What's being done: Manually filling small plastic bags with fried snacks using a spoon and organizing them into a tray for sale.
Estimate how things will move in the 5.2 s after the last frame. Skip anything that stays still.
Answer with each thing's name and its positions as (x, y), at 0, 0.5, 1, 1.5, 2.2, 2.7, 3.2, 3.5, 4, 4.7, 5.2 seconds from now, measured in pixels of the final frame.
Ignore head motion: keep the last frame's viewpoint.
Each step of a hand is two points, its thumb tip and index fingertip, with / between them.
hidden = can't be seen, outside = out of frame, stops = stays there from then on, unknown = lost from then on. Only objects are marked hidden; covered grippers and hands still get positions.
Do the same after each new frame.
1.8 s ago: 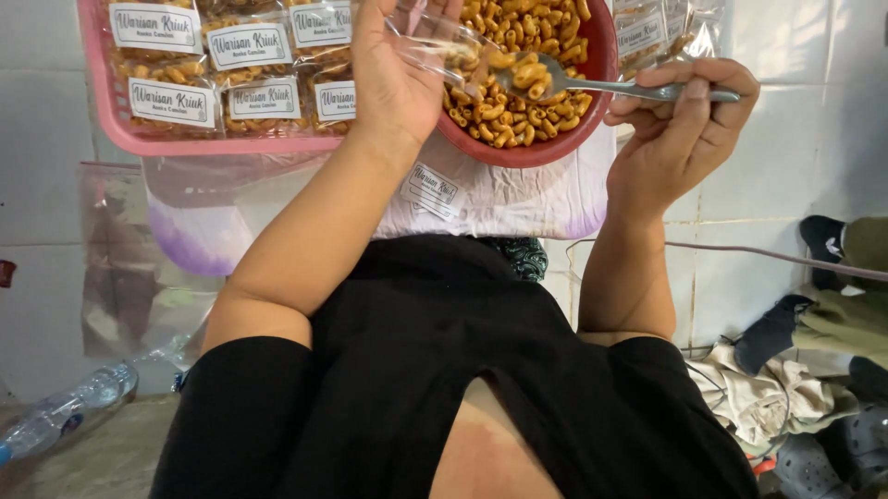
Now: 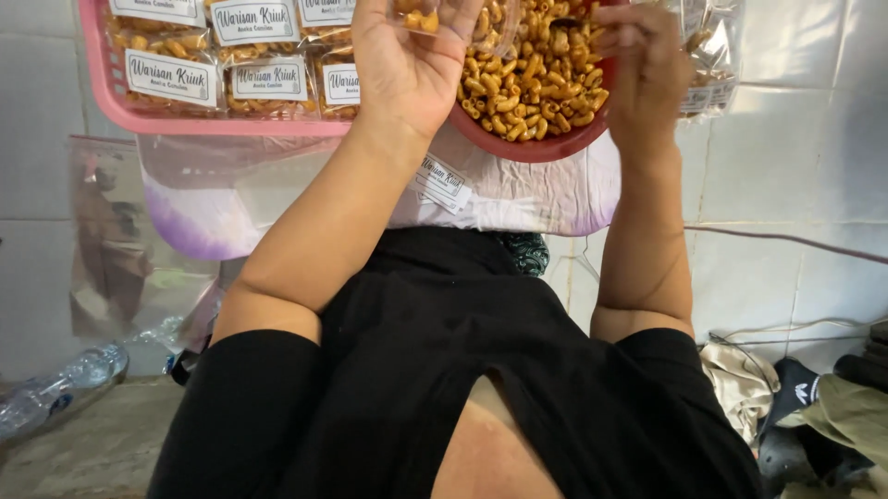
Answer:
metal spoon: (599, 24) (655, 9) (629, 40) (650, 35) (605, 12) (760, 17) (606, 67) (628, 63) (644, 5) (668, 56) (587, 99)
small clear plastic snack bag: hidden hidden (455, 20) (467, 19) (480, 20) (491, 17) (460, 10) (466, 13) (477, 18) (479, 13) (462, 13)
right hand: (632, 24)/(622, 11) (721, 6)/outside (688, 19)/(682, 7) (745, 11)/outside outside (839, 27)/outside (667, 45)/(665, 32) (710, 43)/(709, 27) outside (750, 67)/(754, 48) (583, 162)/(602, 147)

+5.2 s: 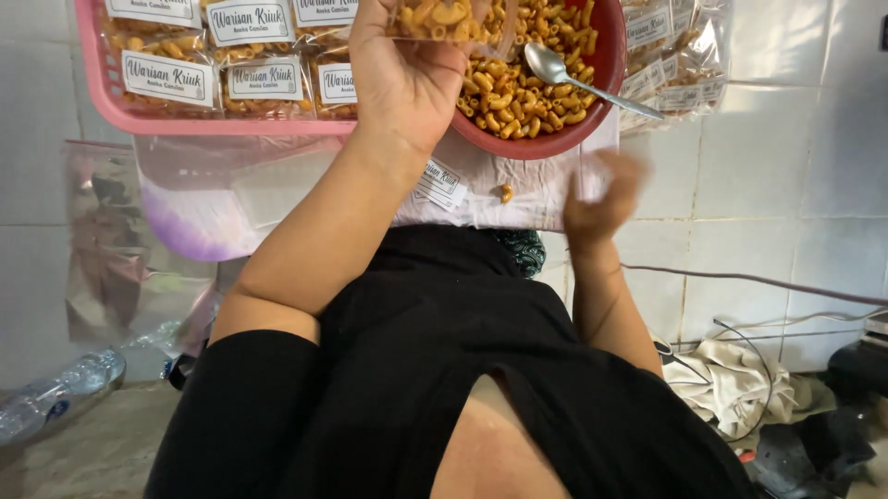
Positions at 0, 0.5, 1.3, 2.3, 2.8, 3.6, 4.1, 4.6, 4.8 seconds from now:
small clear plastic snack bag: (451, 22) (447, 28) (440, 29) (448, 126) (426, 110) (435, 111) (438, 120) (435, 131) (436, 134)
left hand: outside outside (398, 2)/outside (447, 149)/(455, 131) (426, 112)/(423, 71) (429, 127)/(419, 100) (432, 129)/(424, 100) (425, 121)/(424, 118) (431, 125)/(425, 122)
right hand: (576, 166)/(593, 151) (516, 199)/(514, 190) (464, 69)/(482, 48) (495, 103)/(501, 48) (435, 144)/(454, 78) (440, 164)/(440, 98) (437, 171)/(444, 100) (452, 144)/(461, 94) (459, 140)/(461, 90)

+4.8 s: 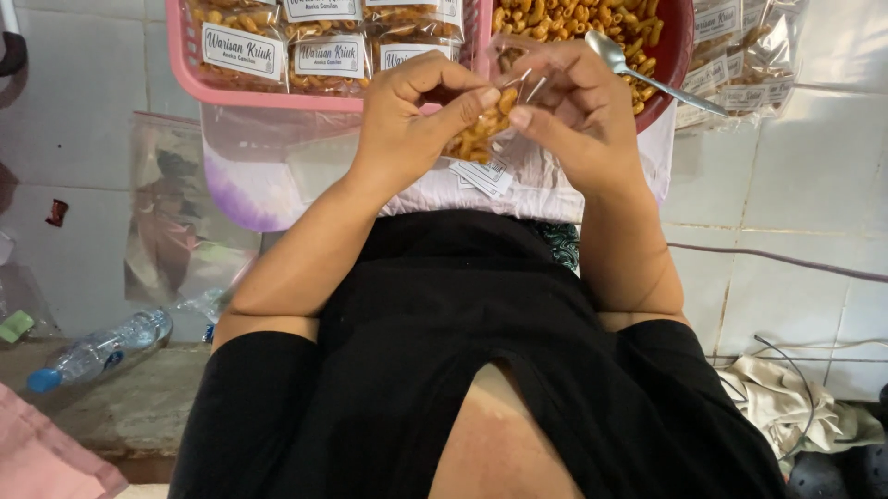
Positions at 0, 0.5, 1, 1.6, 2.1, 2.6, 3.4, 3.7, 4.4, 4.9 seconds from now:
small clear plastic snack bag: (494, 111) (492, 117) (499, 124) (497, 116) (495, 111) (475, 129) (441, 150) (432, 138) (448, 152) (452, 158)
white Warisan Kriuk paper label: (483, 175) (483, 175) (483, 175) (483, 175) (483, 175) (483, 175) (483, 175) (478, 163) (541, 143) (527, 147)
left hand: (490, 102)/(485, 98) (499, 109)/(494, 96) (504, 133)/(499, 129) (507, 161)/(505, 134) (436, 88)/(510, 114) (442, 166)/(461, 144) (428, 177)/(445, 147) (426, 165)/(439, 144) (434, 180)/(443, 136) (435, 184)/(447, 143)
right hand: (516, 119)/(525, 67) (517, 111)/(536, 56) (518, 95)/(536, 46) (521, 92)/(534, 35) (520, 84)/(535, 25) (543, 95)/(542, 59) (499, 182)/(516, 173) (514, 169)/(518, 159) (603, 135)/(617, 119) (598, 135)/(611, 127)

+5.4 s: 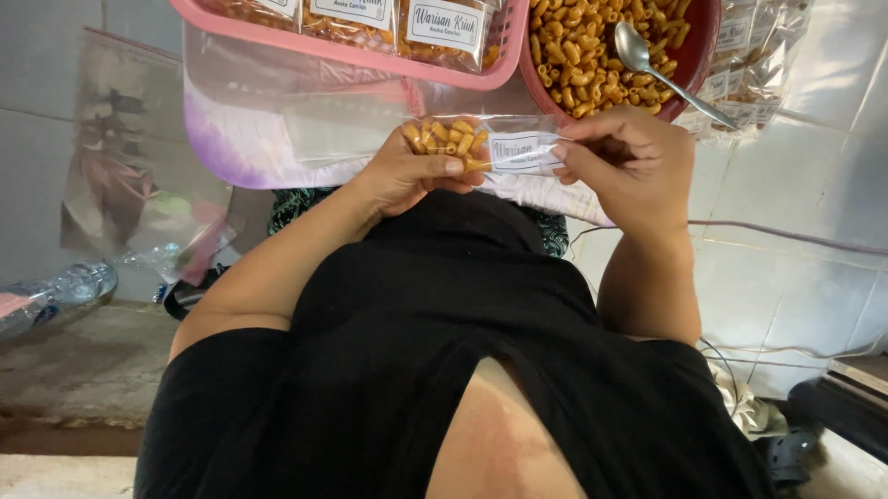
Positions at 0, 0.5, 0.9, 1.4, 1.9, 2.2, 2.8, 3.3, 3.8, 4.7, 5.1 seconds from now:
small clear plastic snack bag: (479, 144) (480, 143) (482, 143) (482, 147) (484, 154) (486, 167) (491, 173) (495, 162) (503, 161) (504, 167) (496, 172)
white Warisan Kriuk paper label: (530, 152) (500, 145) (502, 145) (488, 152) (480, 160) (480, 173) (470, 174) (471, 162) (480, 158) (488, 165) (488, 164)
left hand: (458, 164)/(471, 122) (465, 162)/(478, 126) (469, 161)/(480, 124) (470, 160)/(480, 117) (462, 158)/(467, 139) (461, 161)/(468, 143) (462, 159)/(472, 148) (475, 173)/(476, 142) (479, 156)/(474, 121) (480, 174)/(475, 132) (476, 181)/(468, 128)
right hand: (562, 143)/(573, 130) (530, 140)/(551, 127) (527, 140)/(552, 130) (525, 167)/(539, 145) (544, 163)/(570, 120) (515, 185)/(522, 140) (495, 183)/(504, 150) (492, 177)/(496, 148) (489, 169)/(498, 131) (494, 176)/(496, 136) (487, 182)/(488, 145)

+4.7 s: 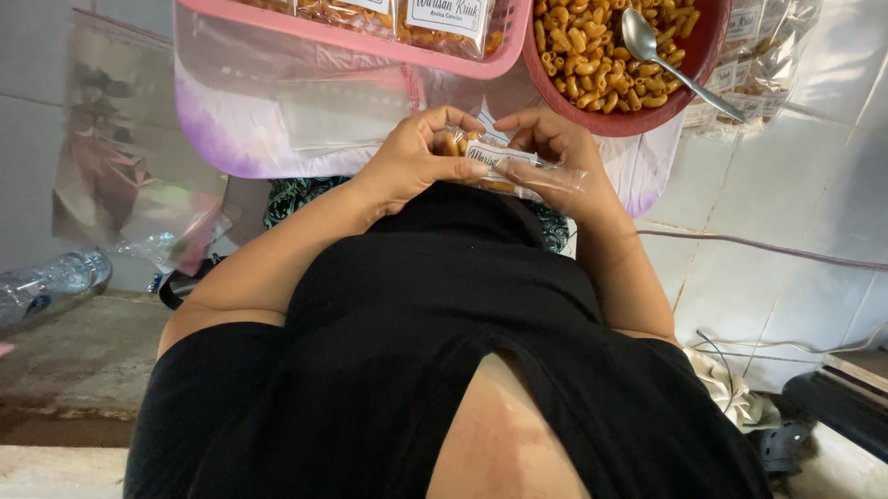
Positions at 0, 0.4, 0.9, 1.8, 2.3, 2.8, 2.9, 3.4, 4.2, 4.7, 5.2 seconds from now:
small clear plastic snack bag: (508, 161) (500, 166) (497, 158) (502, 154) (504, 146) (503, 142) (504, 142) (498, 145) (496, 146) (496, 153) (506, 144)
white Warisan Kriuk paper label: (494, 159) (494, 160) (486, 154) (500, 151) (513, 144) (507, 135) (509, 136) (495, 143) (492, 147) (486, 155) (497, 150)
left hand: (484, 168)/(479, 124) (479, 175)/(471, 120) (480, 165)/(472, 120) (471, 147)/(477, 111) (466, 170)/(478, 111) (469, 167)/(478, 107) (470, 166)/(478, 106) (471, 156)/(478, 101) (448, 115)/(470, 88) (444, 133)/(469, 102) (455, 138)/(455, 100)
right hand: (498, 170)/(501, 129) (491, 176)/(492, 139) (519, 169)/(529, 121) (516, 163)/(533, 161) (552, 144)/(548, 142) (547, 137)/(540, 136) (547, 138)/(539, 133) (520, 153)/(529, 156) (522, 165)/(522, 160) (512, 168)/(515, 156) (520, 158)/(527, 142)

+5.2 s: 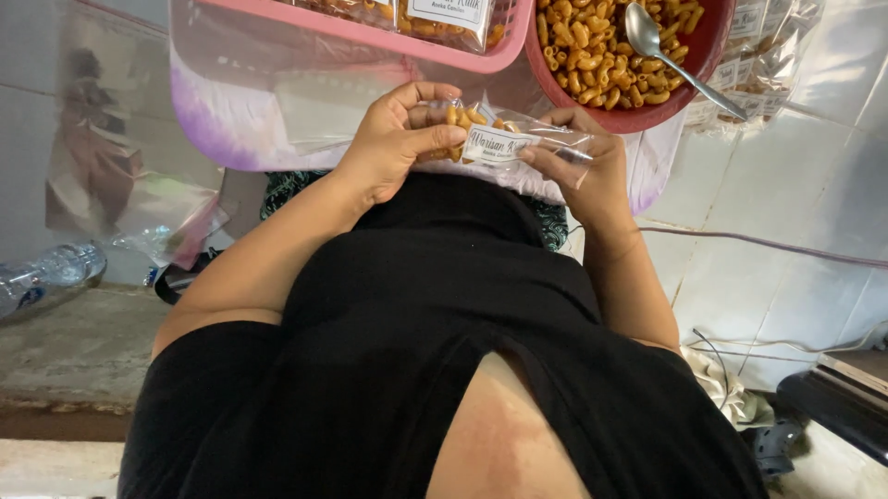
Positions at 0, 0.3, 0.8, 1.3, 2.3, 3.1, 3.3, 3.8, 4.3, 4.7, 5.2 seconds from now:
small clear plastic snack bag: (508, 141) (508, 140) (500, 142) (496, 144) (494, 147) (495, 143) (508, 157) (522, 99) (521, 92) (505, 112) (483, 135)
white Warisan Kriuk paper label: (499, 147) (505, 145) (497, 148) (494, 151) (471, 155) (469, 136) (487, 145) (495, 130) (504, 114) (511, 101) hidden
left hand: (457, 134)/(457, 95) (457, 132)/(451, 113) (451, 132)/(444, 105) (454, 127)/(460, 107) (447, 120)/(465, 100) (457, 138)/(467, 81) (472, 138)/(498, 85) (504, 149)/(521, 107) (507, 97)/(519, 77) (492, 86)/(504, 79) (477, 116)/(480, 116)
right hand: (522, 155)/(530, 139) (525, 161)/(535, 156) (514, 164)/(526, 156) (511, 165)/(526, 163) (507, 176)/(505, 162) (572, 161)/(569, 149) (525, 193)/(531, 123) (535, 94)/(544, 92) (551, 83)/(538, 65) (539, 90)/(530, 71) (517, 120)/(501, 104)

